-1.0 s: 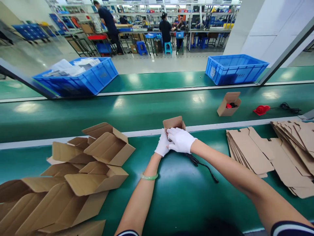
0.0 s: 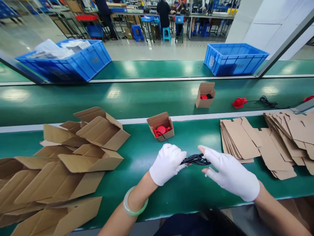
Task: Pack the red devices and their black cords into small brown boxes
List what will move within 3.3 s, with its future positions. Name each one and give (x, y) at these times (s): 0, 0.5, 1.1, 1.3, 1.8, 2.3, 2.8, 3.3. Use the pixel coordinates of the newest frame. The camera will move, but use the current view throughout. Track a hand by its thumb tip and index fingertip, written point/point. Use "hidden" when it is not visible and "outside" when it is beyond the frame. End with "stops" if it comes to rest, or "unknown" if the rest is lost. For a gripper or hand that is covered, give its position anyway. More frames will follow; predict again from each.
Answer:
small brown cardboard box: (161, 127) (161, 127) (161, 127) (161, 127) (172, 141) (173, 138) (177, 140) (176, 135)
red device with black cord: (161, 131) (158, 133) (156, 139) (153, 140) (168, 146) (172, 144) (173, 145) hidden
left hand: (190, 162)/(182, 158) (176, 173)/(174, 151) (169, 162)/(172, 144) (165, 166)/(168, 138) (170, 151)/(167, 148) (171, 149)/(173, 147) (170, 153)/(174, 150) (170, 153)/(164, 137)
right hand: (205, 164)/(199, 146) (176, 168)/(170, 161) (171, 168)/(163, 156) (173, 163)/(166, 159) (181, 142)/(183, 146) (178, 143)/(179, 145) (181, 152)/(180, 152) (171, 141)/(172, 143)

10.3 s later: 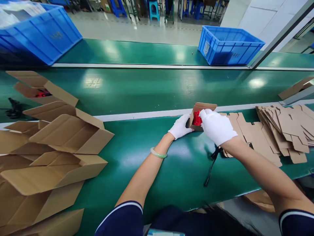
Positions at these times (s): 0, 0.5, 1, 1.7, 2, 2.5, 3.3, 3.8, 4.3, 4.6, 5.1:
small brown cardboard box: (202, 117) (199, 116) (196, 116) (181, 122) (181, 119) (186, 128) (186, 128) (186, 128) (187, 132) (187, 130) (184, 124)
red device with black cord: (198, 118) (197, 120) (194, 122) (185, 127) (188, 126) (187, 127) (182, 138) (183, 141) (190, 138) (190, 136) (185, 130)
left hand: (194, 130)/(193, 117) (194, 130)/(192, 118) (191, 130)/(188, 116) (186, 141)/(185, 132) (188, 141)/(184, 133) (215, 162)/(208, 137) (184, 159)/(183, 152) (193, 189)/(176, 139) (187, 145)/(187, 143) (187, 139)/(190, 139) (183, 137)/(187, 136)
right hand: (205, 120)/(204, 117) (198, 126)/(199, 127) (194, 128)/(193, 127) (209, 153)/(208, 153) (221, 145)/(219, 139) (223, 145)/(221, 142) (185, 168)/(191, 149) (195, 163)/(193, 155) (206, 141)/(208, 135) (208, 137)/(206, 134) (196, 129)/(194, 130)

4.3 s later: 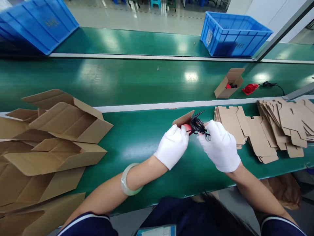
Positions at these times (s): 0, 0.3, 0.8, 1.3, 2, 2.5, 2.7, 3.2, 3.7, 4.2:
small brown cardboard box: (184, 123) (184, 121) (182, 116) (179, 111) (179, 112) (176, 116) (175, 117) (172, 119) (170, 115) (170, 112)
red device with black cord: (187, 128) (187, 127) (183, 121) (182, 117) (180, 117) (175, 121) (173, 123) (173, 125) (164, 124) hidden
left hand: (184, 136)/(184, 134) (183, 130)/(187, 130) (180, 128)/(184, 128) (181, 121)/(184, 120) (178, 124)/(181, 125) (173, 129)/(174, 129) (172, 132)/(172, 132) (171, 134)/(172, 132) (171, 134)/(161, 119) (171, 131)/(164, 126)
right hand: (203, 131)/(204, 126) (204, 127)/(202, 125) (194, 120)/(192, 122) (195, 111)/(193, 114) (186, 117)/(185, 118) (191, 134)/(182, 136) (181, 136)/(179, 138) (182, 120)/(179, 115) (171, 121)/(171, 122) (164, 118)/(168, 122)

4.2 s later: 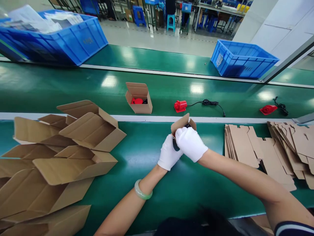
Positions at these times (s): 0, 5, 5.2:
small brown cardboard box: (183, 128) (126, 93) (126, 93)
left hand: (182, 147)/(176, 141) (168, 115)/(155, 102) (167, 114)/(156, 99)
right hand: (178, 135)/(181, 139) (209, 142)/(211, 142) (210, 137)/(212, 136)

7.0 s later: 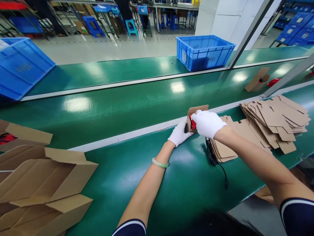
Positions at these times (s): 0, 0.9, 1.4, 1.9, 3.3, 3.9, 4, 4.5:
small brown cardboard box: (197, 119) (150, 147) (154, 150) (152, 153) (164, 154) stops
red device with black cord: (193, 123) (141, 158) (151, 158) (153, 154) (165, 161) (163, 162) (165, 161) (160, 162)
left hand: (194, 133)/(191, 119) (153, 160)/(145, 150) (154, 164)/(141, 150) (200, 193)/(193, 170) (167, 172)/(165, 169) (164, 171)/(166, 168) (164, 172)/(166, 169) (162, 171)/(164, 162)
right hand: (198, 126)/(196, 120) (146, 163)/(149, 158) (162, 171)/(162, 165) (200, 176)/(198, 171) (179, 157)/(176, 151) (181, 154)/(175, 154) (189, 150)/(184, 150) (162, 164)/(160, 163)

